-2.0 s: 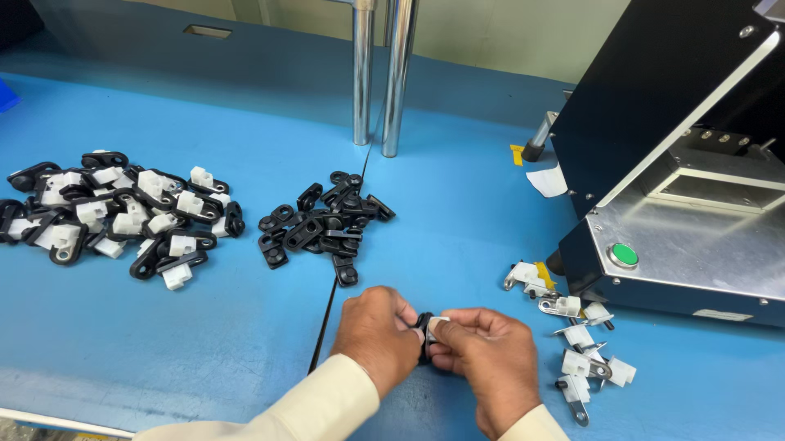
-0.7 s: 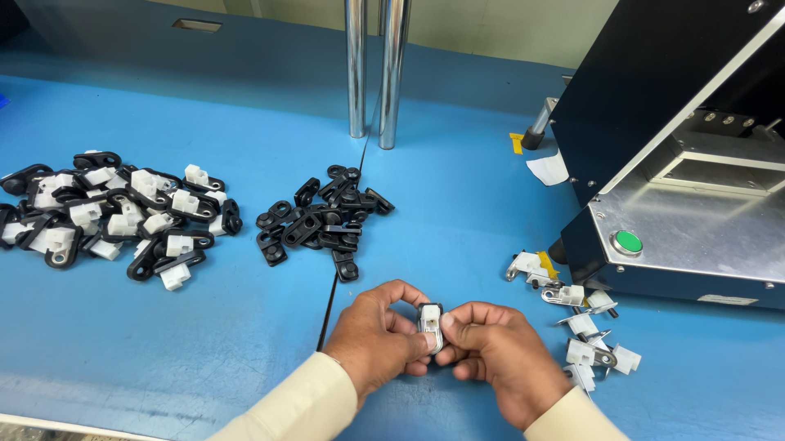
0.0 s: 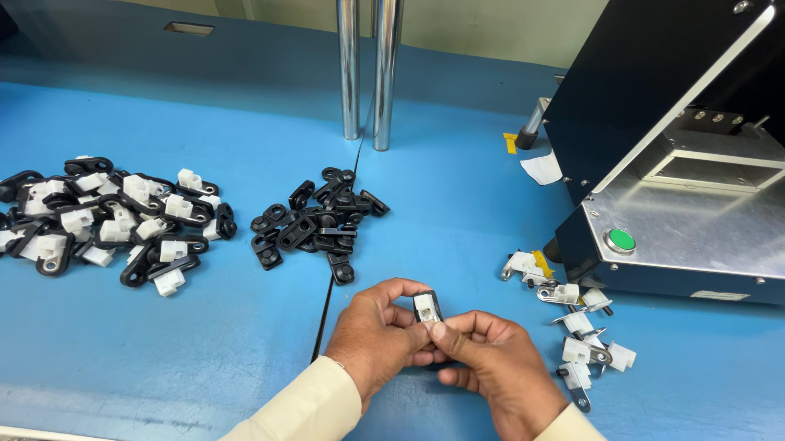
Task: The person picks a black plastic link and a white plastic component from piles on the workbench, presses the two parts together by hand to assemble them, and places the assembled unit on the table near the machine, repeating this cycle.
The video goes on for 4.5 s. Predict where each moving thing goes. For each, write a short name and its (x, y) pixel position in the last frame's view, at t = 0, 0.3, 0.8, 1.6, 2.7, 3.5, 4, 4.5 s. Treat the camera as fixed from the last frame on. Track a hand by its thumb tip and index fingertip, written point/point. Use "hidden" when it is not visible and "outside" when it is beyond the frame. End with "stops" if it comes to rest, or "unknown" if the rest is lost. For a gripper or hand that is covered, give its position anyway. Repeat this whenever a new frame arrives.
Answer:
black plastic link: (428, 314) (425, 311) (427, 328) (428, 309) (435, 295) (439, 305) (433, 317) (433, 324)
white plastic component with metal tab: (426, 310) (425, 309) (433, 322) (429, 309) (440, 298) (440, 305) (438, 323) (439, 329)
left hand: (433, 325)/(431, 299) (434, 320)/(429, 296) (435, 340)/(434, 314) (441, 322)/(433, 298) (438, 284)/(447, 284) (446, 303)/(435, 308) (444, 319)/(432, 321) (443, 331)/(434, 336)
right hand: (441, 324)/(437, 336) (448, 319)/(436, 327) (448, 320)/(439, 341) (448, 323)/(443, 331) (464, 305)/(456, 313) (462, 307)/(446, 322) (461, 319)/(450, 327) (460, 321)/(462, 333)

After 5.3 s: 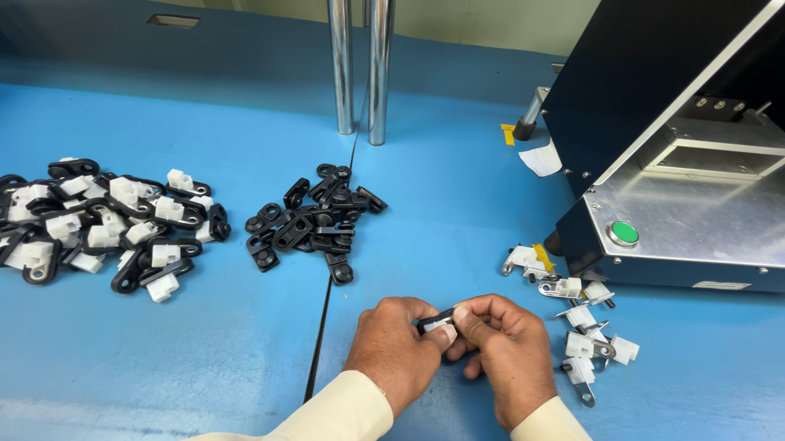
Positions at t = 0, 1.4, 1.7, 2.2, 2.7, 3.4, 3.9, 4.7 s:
black plastic link: (435, 320) (439, 314) (434, 308) (453, 302) (449, 298) (452, 291) (418, 289) (179, 166)
white plastic component with metal tab: (439, 327) (443, 315) (443, 313) (449, 299) (445, 297) (455, 291) (423, 288) (164, 162)
left hand: (448, 330)/(440, 332) (445, 313)/(439, 321) (452, 307)/(443, 317) (453, 290)/(436, 291) (433, 290)/(447, 303) (453, 311)/(442, 268) (400, 304)/(411, 282) (305, 249)/(299, 211)
right hand: (458, 309)/(453, 319) (459, 292)/(461, 297) (463, 299)/(453, 306) (466, 296)/(459, 292) (464, 287)/(460, 314) (480, 289)/(462, 292) (456, 288)/(442, 300) (429, 319)/(423, 323)

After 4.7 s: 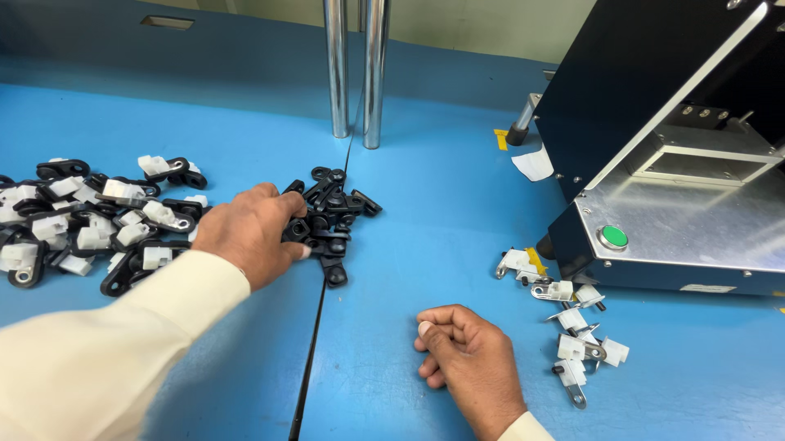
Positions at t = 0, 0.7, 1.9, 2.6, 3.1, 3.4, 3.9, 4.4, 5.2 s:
black plastic link: (292, 230) (398, 256) (411, 297) (426, 319) (426, 335) (423, 330) (438, 340) (433, 334) (418, 327)
white plastic component with metal tab: (513, 260) (509, 257) (466, 304) (482, 307) (462, 327) (459, 317) (447, 326) (441, 324) (431, 326)
left hand: (298, 252)/(292, 214) (384, 263)/(400, 249) (399, 304)/(395, 290) (409, 334)/(414, 317) (418, 319)/(408, 305) (414, 316)/(404, 309) (420, 320)/(424, 329) (423, 321)/(426, 321) (419, 335)/(410, 319)
right hand: (422, 323)/(416, 327) (497, 263)/(518, 236) (459, 313)/(463, 285) (475, 312)/(487, 294) (456, 334)/(470, 306) (454, 321)/(469, 301) (439, 336)/(451, 307) (433, 325)/(444, 310) (435, 317)/(435, 321)

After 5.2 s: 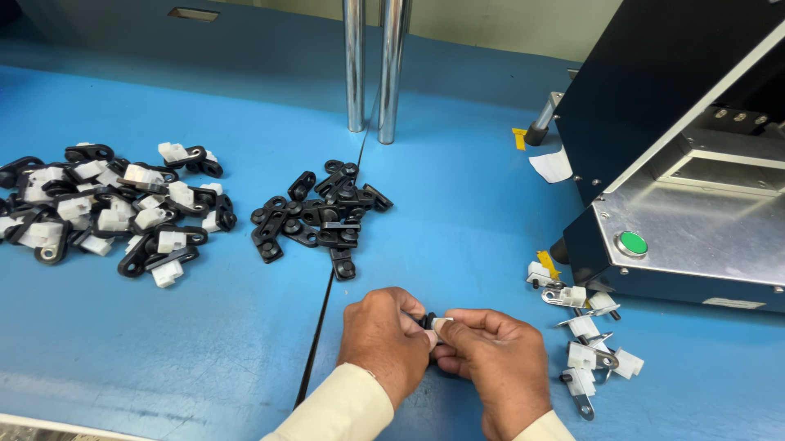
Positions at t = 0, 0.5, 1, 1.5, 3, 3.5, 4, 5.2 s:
black plastic link: (427, 326) (421, 329) (440, 332) (432, 332) (426, 315) (424, 298) (431, 309) (438, 293)
white plastic component with metal tab: (439, 326) (427, 321) (438, 325) (429, 328) (428, 311) (420, 296) (431, 311) (438, 295)
left hand: (428, 333)/(419, 317) (427, 332)/(415, 301) (438, 343)/(440, 313) (440, 349)/(434, 310) (430, 321)/(427, 293) (426, 311)/(418, 279) (445, 316)/(422, 295) (441, 291)/(425, 289)
right hand: (444, 317)/(444, 320) (446, 305)/(449, 308) (449, 319)/(455, 333) (445, 328)/(446, 340) (445, 319)/(436, 325) (436, 317)/(432, 325) (456, 311)/(449, 316) (462, 292)/(453, 300)

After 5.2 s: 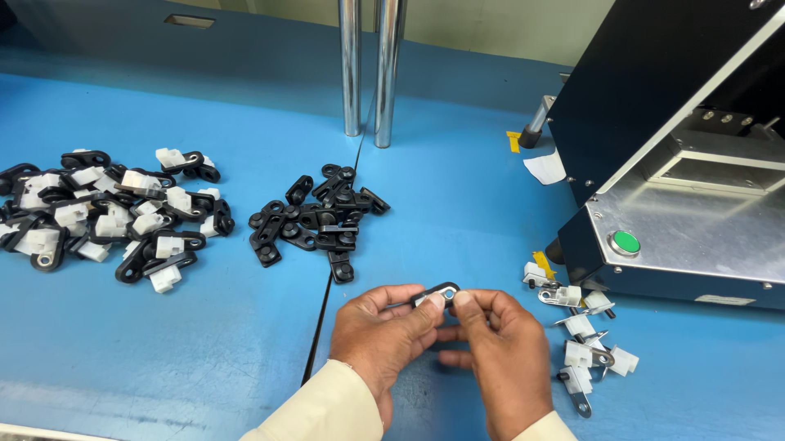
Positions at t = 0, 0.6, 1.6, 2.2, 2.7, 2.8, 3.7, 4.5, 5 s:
black plastic link: (435, 295) (428, 290) (442, 304) (311, 285) (251, 271) stops
white plastic component with metal tab: (435, 298) (428, 291) (442, 303) (312, 283) (250, 258) stops
black plastic link: (341, 268) (341, 268) (341, 268) (341, 268) (344, 270) (344, 271) (438, 315) (427, 326) (425, 330)
white plastic component with metal tab: (578, 382) (578, 382) (578, 382) (578, 382) (578, 382) (578, 382) (502, 322) (481, 298) (469, 313)
left hand: (439, 293)/(422, 292) (432, 290)/(420, 297) (442, 327)/(426, 280) (299, 298)/(299, 265) (353, 306)/(361, 277) (349, 287)/(358, 275) (430, 304)/(434, 295) (415, 319)/(407, 300) (414, 317)/(411, 316)
right hand: (459, 295)/(451, 302) (448, 299)/(435, 301) (463, 287)/(449, 295) (434, 308)/(428, 306) (532, 339)/(544, 324) (553, 374)/(576, 345) (530, 352)/(537, 313) (479, 300)/(486, 279) (460, 316)/(468, 294)

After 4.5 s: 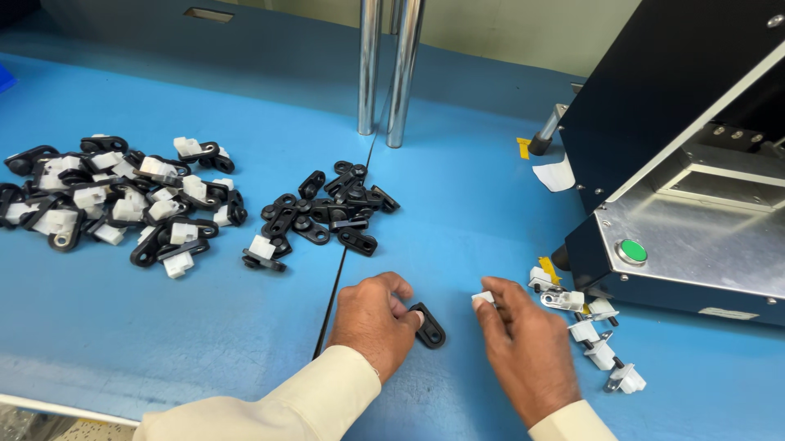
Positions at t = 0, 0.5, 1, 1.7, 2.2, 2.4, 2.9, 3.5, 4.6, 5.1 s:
black plastic link: (427, 326) (425, 330) (444, 339) (442, 347) (441, 343) (432, 331) (431, 331) (439, 327) (422, 330) (426, 320)
white plastic component with metal tab: (483, 300) (470, 315) (457, 323) (449, 335) (449, 328) (448, 328) (443, 326) (439, 315) (424, 328) (423, 315)
left hand: (415, 319)/(408, 300) (414, 317)/(411, 315) (429, 319)/(429, 325) (425, 316)/(435, 323) (425, 327)/(433, 321) (433, 343)/(439, 316) (437, 352)/(420, 324) (440, 334)/(431, 306) (420, 340)/(417, 311) (427, 331)/(425, 302)
right hand: (479, 302)/(487, 282) (459, 318)/(468, 296) (455, 329)/(473, 309) (453, 342)/(449, 315) (442, 327)/(453, 318) (444, 324)/(450, 326) (449, 319)/(447, 323) (447, 315)/(445, 330) (439, 318)/(430, 335) (438, 319)/(433, 338)

